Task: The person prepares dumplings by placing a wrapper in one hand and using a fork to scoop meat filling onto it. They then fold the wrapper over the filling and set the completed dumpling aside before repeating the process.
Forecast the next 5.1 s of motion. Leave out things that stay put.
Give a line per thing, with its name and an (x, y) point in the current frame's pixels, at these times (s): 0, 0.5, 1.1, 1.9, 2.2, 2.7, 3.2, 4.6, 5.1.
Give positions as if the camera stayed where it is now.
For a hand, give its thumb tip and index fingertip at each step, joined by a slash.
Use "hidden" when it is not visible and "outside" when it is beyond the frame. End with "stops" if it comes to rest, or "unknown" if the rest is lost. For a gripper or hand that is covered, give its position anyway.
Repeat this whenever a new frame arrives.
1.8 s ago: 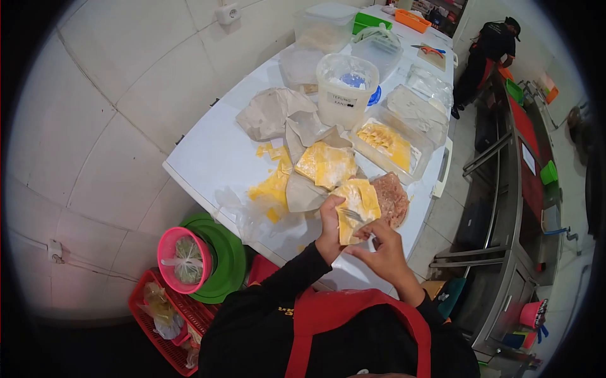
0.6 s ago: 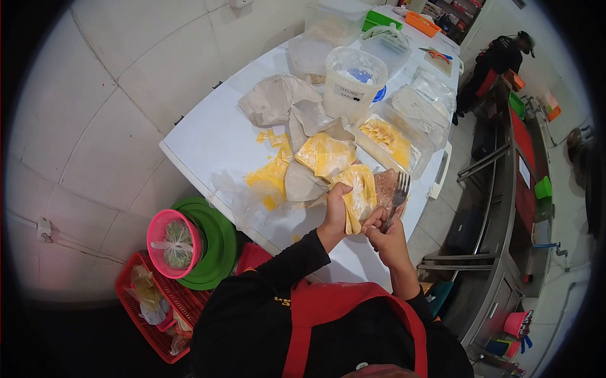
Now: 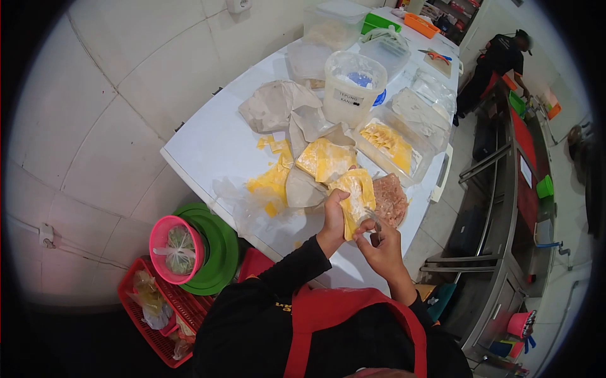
metal fork: (376, 223) (384, 220) (384, 207) (417, 183) (436, 182) (434, 181) (395, 205) (413, 158) (403, 149)
stack of yellow wrappers: (354, 199) (358, 203) (355, 223) (356, 222) (360, 223) (346, 228) (345, 222) (330, 213) (302, 203)
yellow dumpling wrapper: (357, 199) (360, 202) (363, 217) (366, 209) (374, 208) (388, 201) (376, 196) (398, 184) (398, 185)
left hand: (345, 189)/(356, 170) (347, 196)/(361, 173) (344, 196)/(367, 188) (345, 207)/(371, 194) (345, 209)/(370, 195) (318, 218)/(352, 200) (320, 212)/(354, 191) (307, 204)/(336, 187) (276, 199)/(301, 179)
right hand: (358, 237)/(362, 234) (353, 240)/(363, 235) (372, 226)/(363, 221) (380, 207)/(384, 202) (397, 203)/(400, 198) (414, 179)/(414, 177) (385, 216)/(389, 203) (411, 163)/(412, 164) (406, 167)/(407, 168)

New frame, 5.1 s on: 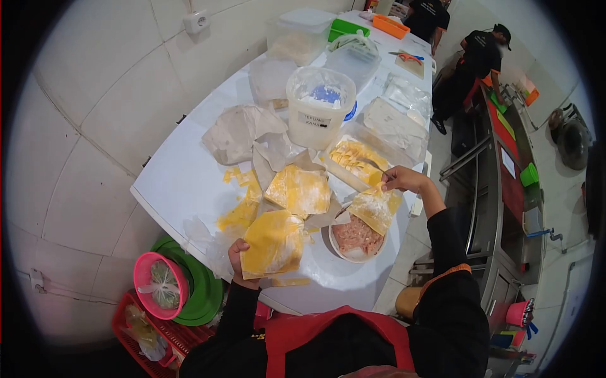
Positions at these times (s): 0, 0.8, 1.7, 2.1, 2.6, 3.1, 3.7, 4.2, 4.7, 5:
metal fork: (378, 168) (380, 175) (393, 147) (370, 150) (376, 153) (367, 258) (367, 256) (374, 254) (371, 258) (366, 258)
stack of yellow wrappers: (273, 244) (269, 248) (266, 244) (265, 241) (267, 242) (301, 265) (314, 258) stops
yellow dumpling wrapper: (375, 207) (374, 208) (389, 175) (375, 171) (381, 178) stops
yellow dumpling wrapper: hidden hidden hidden hidden hidden (302, 264) (315, 258) stops
left hand: (245, 244)/(269, 217) (239, 250)/(263, 220) (238, 248)/(260, 218) (239, 245)/(260, 216) (236, 244)/(259, 216) (276, 257)/(303, 246) (293, 249)/(317, 240) stops
right hand: (382, 188)/(384, 188) (387, 194)/(390, 191) (394, 153)/(393, 149) (380, 158)/(380, 154) (385, 161)/(382, 155) (383, 278)/(374, 264) (386, 270)/(373, 259) (395, 264)/(380, 257) (393, 269)/(379, 258) (384, 275)/(371, 262)

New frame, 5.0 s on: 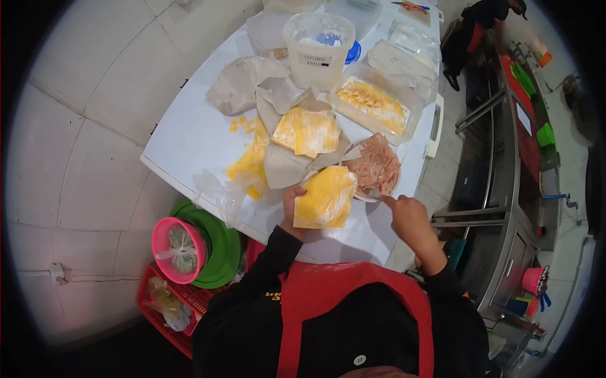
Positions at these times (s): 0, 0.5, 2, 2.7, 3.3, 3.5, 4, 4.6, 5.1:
metal fork: (379, 197) (381, 199) (370, 182) (394, 156) (376, 94) (375, 92) (404, 140) (381, 198) (392, 195)
stack of yellow wrappers: (325, 198) (322, 205) (330, 205) (344, 204) (315, 199) (305, 195) (306, 203) (325, 202) (320, 204)
yellow dumpling wrapper: (326, 198) (324, 202) (333, 200) (347, 197) (393, 119) stops
left hand: (301, 188)/(327, 177) (287, 196)/(316, 179) (307, 196)/(336, 167) (321, 189)/(347, 171) (287, 190)/(317, 163) (276, 190)/(304, 164) (287, 192)/(312, 176) (306, 189)/(330, 181) (302, 192)/(326, 180)
right hand: (399, 214)/(385, 200) (408, 214)/(389, 203) (359, 191)/(363, 193) (373, 189)/(382, 180) (395, 112)/(390, 104) (389, 107)/(385, 100) (415, 151)/(404, 142) (403, 219)/(389, 204) (415, 208)/(399, 197)

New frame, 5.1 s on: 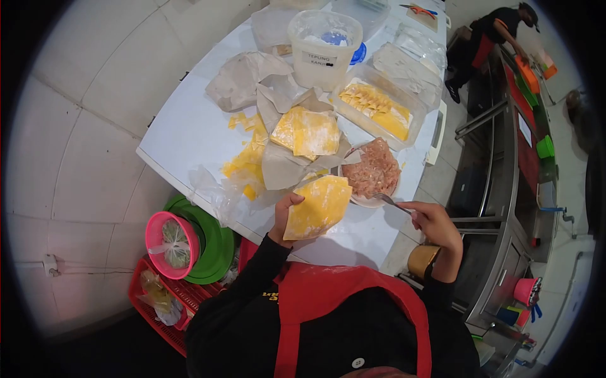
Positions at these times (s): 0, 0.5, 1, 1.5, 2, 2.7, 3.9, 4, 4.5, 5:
metal fork: (391, 202) (380, 208) (408, 192) (372, 185) (365, 178) (364, 172) (404, 129) (393, 106) (387, 109) (406, 104)
stack of yellow wrappers: (317, 208) (324, 215) (324, 216) (325, 213) (327, 215) (334, 213) (285, 189) (281, 190) (288, 188) (294, 192)
yellow dumpling wrapper: (318, 207) (326, 214) (325, 214) (328, 210) (330, 211) (336, 210) (415, 154) (407, 133) (397, 123) (399, 123)
left hand: (299, 195)/(324, 183) (295, 201)/(330, 190) (297, 200)/(328, 191) (306, 203)/(336, 182) (309, 212)/(340, 188) (323, 204)/(348, 187) (260, 183)/(281, 157) (256, 186)/(276, 156) (264, 182)/(284, 156) (270, 186)/(295, 171)
right hand: (414, 217)/(397, 205) (411, 224)/(397, 212) (417, 212)/(411, 202) (359, 203)/(358, 199) (347, 212)/(356, 204) (349, 208)/(359, 202) (416, 145)/(413, 132) (414, 128)/(410, 118) (398, 116)/(394, 109) (414, 109)/(411, 103)

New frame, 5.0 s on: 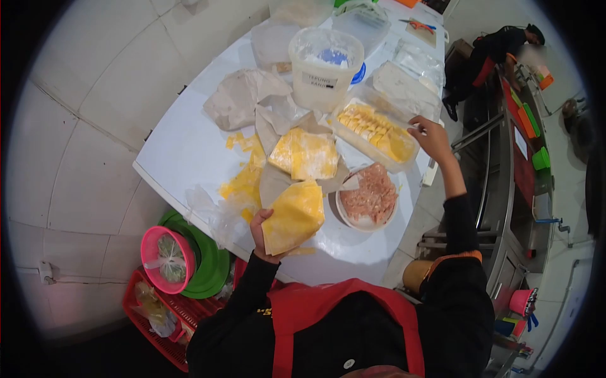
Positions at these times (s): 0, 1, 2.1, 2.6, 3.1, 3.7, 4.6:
metal fork: (405, 128) (376, 224) (371, 237) (374, 248) (379, 211) (333, 231) (359, 207)
stack of yellow wrappers: (293, 217) (320, 230) (322, 241) (321, 250) (327, 247) (329, 245) (334, 244)
yellow dumpling wrapper: (294, 216) (325, 232) (325, 247) (322, 256) (331, 253) (332, 249) (336, 245)
left hand: (268, 211)/(294, 196) (305, 219)/(327, 204) (300, 226)/(327, 220) (299, 232)/(328, 225) (304, 239)/(334, 222) (314, 237)/(338, 223) (329, 237)/(350, 224)
right hand: (413, 133)/(410, 126) (393, 236)/(385, 229) (397, 251)/(385, 243) (415, 251)/(402, 244) (362, 236)/(366, 232) (350, 247)/(354, 240) (349, 241)/(360, 232)

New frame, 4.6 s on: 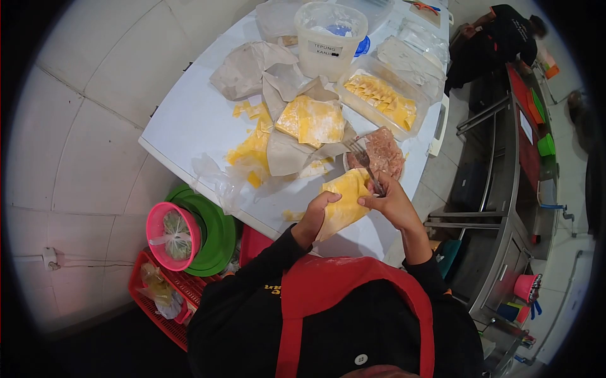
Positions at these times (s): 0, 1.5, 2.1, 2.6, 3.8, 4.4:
metal fork: (366, 165) (391, 96) (394, 95) (406, 167) (385, 188) (380, 183)
stack of yellow wrappers: (342, 203) (314, 186) (309, 184) (316, 188) hidden (328, 188)
yellow dumpling wrapper: (346, 198) (400, 113) (406, 116) stops
left hand: (337, 195)/(358, 184) (289, 178)/(314, 160) (284, 177)/(312, 156) (295, 178)/(322, 159) unknown
right hand: (358, 200)/(369, 191) (402, 106)/(404, 98) (414, 111)/(414, 104) (427, 171)/(418, 164) (405, 204)/(396, 193) (397, 201)/(388, 191)

